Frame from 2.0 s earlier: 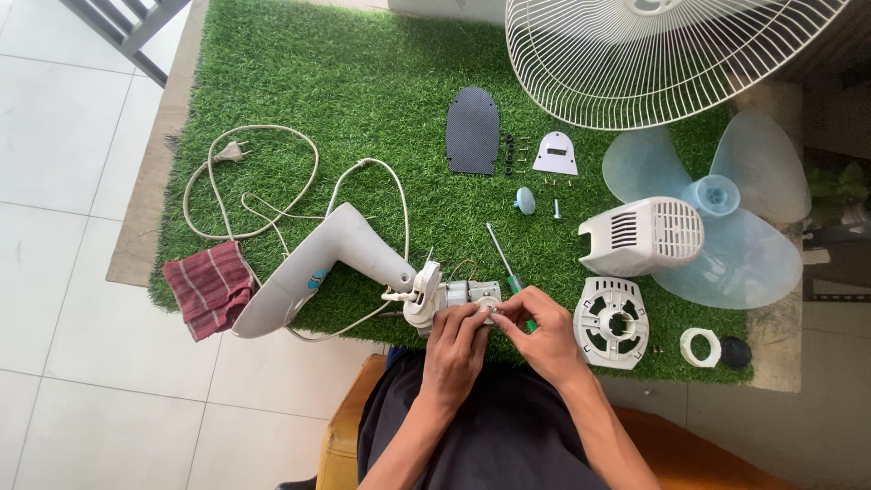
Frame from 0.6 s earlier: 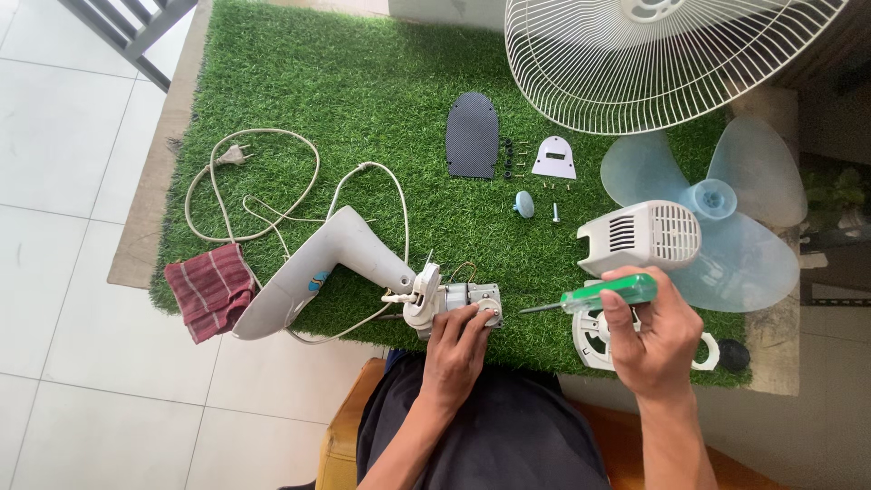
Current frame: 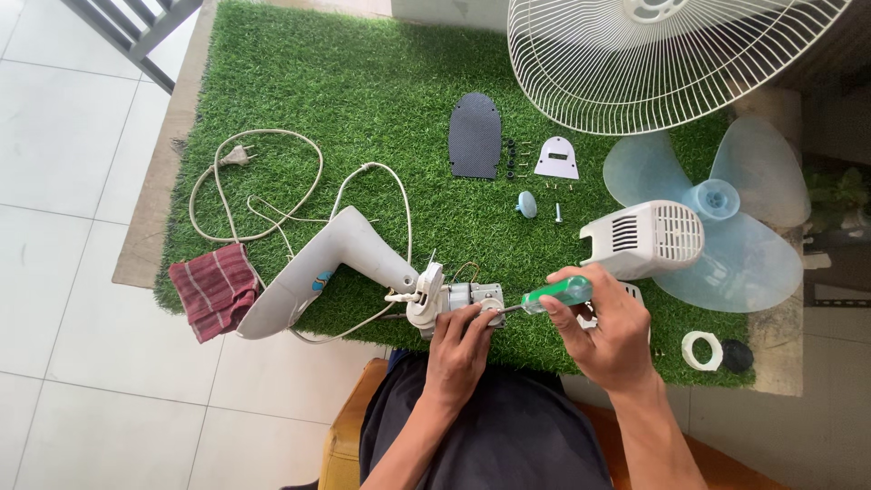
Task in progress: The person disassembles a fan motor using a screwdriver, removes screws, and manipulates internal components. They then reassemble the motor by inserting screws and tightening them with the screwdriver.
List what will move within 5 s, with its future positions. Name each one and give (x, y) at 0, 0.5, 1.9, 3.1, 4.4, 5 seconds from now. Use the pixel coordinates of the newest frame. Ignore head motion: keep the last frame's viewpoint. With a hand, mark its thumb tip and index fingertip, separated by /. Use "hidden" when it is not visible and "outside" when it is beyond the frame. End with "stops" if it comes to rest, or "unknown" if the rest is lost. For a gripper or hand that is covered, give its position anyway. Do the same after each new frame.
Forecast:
green-handled screwdriver: (547, 298) (523, 302) (497, 297) (495, 307) (505, 301) (515, 317)
right hand: (541, 297)/(559, 275) (482, 313)/(502, 282) (496, 326)/(488, 273) (486, 331)/(479, 298) (494, 323)/(509, 296) (504, 346)/(495, 305)

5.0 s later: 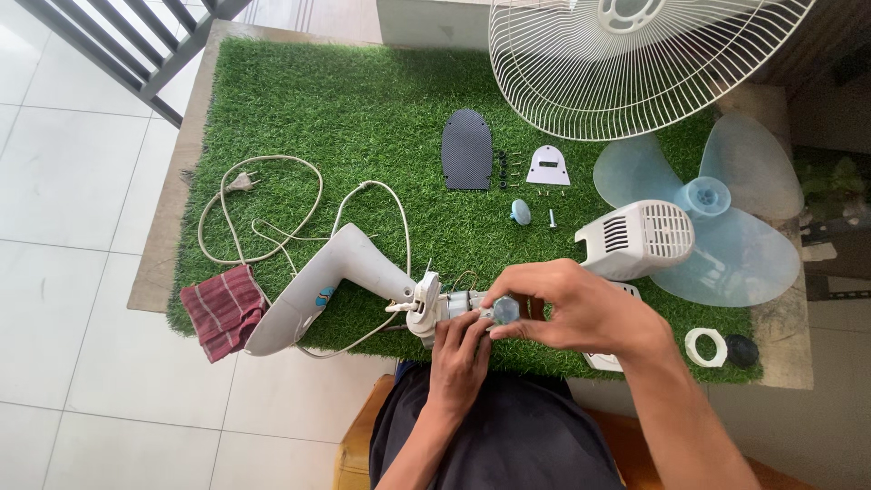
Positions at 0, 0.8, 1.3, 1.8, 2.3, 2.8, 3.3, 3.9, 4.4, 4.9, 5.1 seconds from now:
green-handled screwdriver: (504, 312) hidden hidden hidden hidden (516, 287) (489, 271) (495, 254) stops
fan motor assembly with white stand: (429, 309) (428, 308) (429, 307) (431, 309) (428, 303) (428, 297) (427, 297) stops
left hand: (487, 337)/(486, 319) (487, 335)/(488, 318) (486, 335)/(488, 317) (485, 340)/(487, 323) (485, 331)/(486, 315) (484, 329)/(485, 312) (482, 329)/(484, 310) (491, 331)/(486, 300) (498, 318)/(486, 288) stops
right hand: (496, 342)/(487, 304) (488, 318)/(500, 282) (516, 312)/(501, 293) (503, 326)/(497, 302) (513, 312)/(516, 295) (493, 313)/(514, 283) (457, 261)/(486, 287) (462, 265)/(478, 286) (458, 249)/(486, 272) (463, 237)/(485, 266) (463, 233)/(487, 266)

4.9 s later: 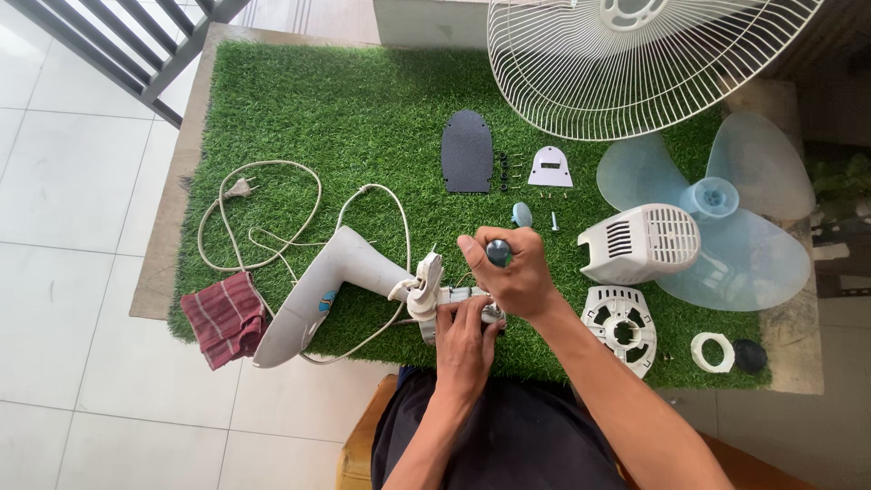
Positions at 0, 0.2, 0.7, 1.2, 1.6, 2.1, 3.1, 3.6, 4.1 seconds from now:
green-handled screwdriver: (498, 256) (497, 258) (503, 268) (547, 276) (511, 286) (504, 289) stops
fan motor assembly with white stand: (427, 298) (427, 297) (428, 299) (423, 303) (424, 305) (429, 302) (425, 305) (424, 311) (436, 344)
left hand: (502, 324)/(489, 298) (501, 324)/(489, 297) (499, 324)/(487, 301) (483, 331)/(481, 309) (466, 336)/(477, 331) (394, 309)/(399, 296) (426, 306)/(416, 283) (418, 306)/(420, 288) (418, 340)/(440, 313)
right hand: (464, 245)/(487, 274) (464, 241)/(489, 274) (468, 240)/(485, 275) (526, 267)/(526, 234) (509, 286)/(489, 256) (482, 329)/(477, 292) (470, 345)/(474, 288) (471, 350)/(471, 292) (509, 386)/(516, 315)

